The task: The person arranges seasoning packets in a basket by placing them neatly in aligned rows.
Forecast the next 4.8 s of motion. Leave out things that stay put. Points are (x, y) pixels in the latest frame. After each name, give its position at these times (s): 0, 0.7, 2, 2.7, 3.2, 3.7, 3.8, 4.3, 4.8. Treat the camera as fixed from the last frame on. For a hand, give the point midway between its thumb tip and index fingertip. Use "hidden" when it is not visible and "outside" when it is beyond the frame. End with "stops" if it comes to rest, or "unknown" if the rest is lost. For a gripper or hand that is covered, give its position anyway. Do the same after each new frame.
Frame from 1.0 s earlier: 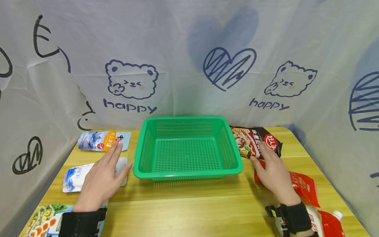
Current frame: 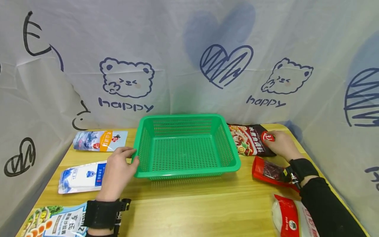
dark red fish seasoning packet: (251, 140) (253, 136) (248, 128) (251, 116) (235, 121) (204, 131) (201, 133) (197, 136) (194, 137)
left hand: (138, 152) (139, 153) (138, 153) (138, 153) (139, 153) (138, 153) (138, 153) (140, 147) (158, 134)
right hand: (259, 136) (235, 142) (246, 129) (252, 122) (235, 129) (208, 139) (204, 141) (200, 143) (198, 145)

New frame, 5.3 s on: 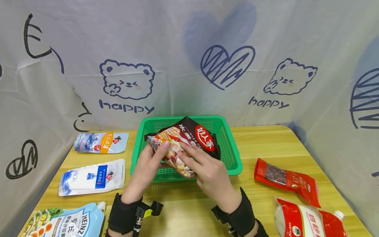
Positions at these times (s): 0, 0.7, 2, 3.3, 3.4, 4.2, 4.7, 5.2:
dark red fish seasoning packet: (184, 144) (180, 142) (179, 129) (201, 127) (201, 127) (185, 142) (183, 144) (188, 154)
left hand: (169, 140) (167, 141) (157, 137) (165, 137) (164, 137) (168, 139) (165, 139) (169, 142)
right hand: (189, 155) (187, 155) (204, 137) (216, 133) (217, 134) (204, 141) (201, 144) (207, 146)

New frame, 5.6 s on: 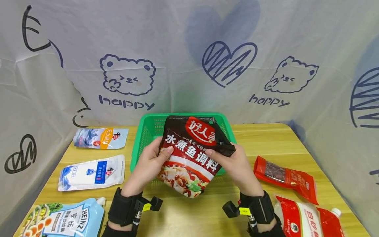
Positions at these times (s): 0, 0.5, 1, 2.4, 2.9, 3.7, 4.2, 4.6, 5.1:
dark red fish seasoning packet: (193, 155) (192, 151) (207, 124) (218, 133) (220, 134) (222, 136) (218, 136) stops
left hand: (173, 141) (170, 139) (142, 133) (139, 144) stops
right hand: (205, 144) (208, 140) (224, 122) (228, 129) (232, 130) (241, 131) (262, 136) (267, 162) (276, 200)

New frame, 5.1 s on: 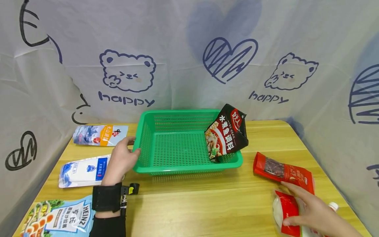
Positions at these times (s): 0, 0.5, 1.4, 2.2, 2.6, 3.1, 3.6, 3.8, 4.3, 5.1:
red and white spouted sugar pouch: (305, 215) (305, 214) (306, 213) (290, 186) (273, 170) (242, 156) (212, 155) (206, 155) stops
left hand: (139, 140) (139, 141) (139, 141) (139, 141) (139, 141) (139, 141) (138, 141) (138, 140) (140, 134) (187, 148)
right hand: (275, 195) (272, 206) (273, 205) (265, 182) (251, 165) (224, 153) (194, 153) (188, 153) stops

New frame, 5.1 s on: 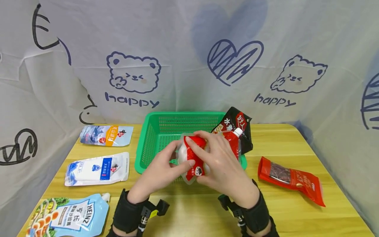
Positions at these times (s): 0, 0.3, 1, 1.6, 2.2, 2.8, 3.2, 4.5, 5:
red and white spouted sugar pouch: (209, 155) (208, 154) (193, 135) (191, 121) (194, 122) (200, 124) (206, 126) (191, 148) (189, 147)
left hand: (189, 149) (189, 150) (170, 136) (159, 131) (163, 133) (169, 134) (165, 130) (180, 145) (179, 144)
right hand: (189, 155) (188, 154) (197, 138) (231, 121) (209, 127) (216, 127) (222, 126) (205, 142) (205, 129)

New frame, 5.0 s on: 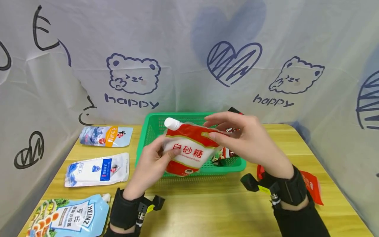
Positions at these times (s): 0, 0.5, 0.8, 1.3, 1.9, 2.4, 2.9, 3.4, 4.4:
red and white spouted sugar pouch: (189, 147) (190, 147) (191, 146) (198, 125) (207, 129) (210, 134) stops
left hand: (180, 145) (180, 144) (181, 141) (174, 135) (188, 160) (187, 168) stops
right hand: (206, 130) (195, 133) (196, 128) (210, 111) (216, 115) (219, 118) (218, 120) (213, 120) (247, 125)

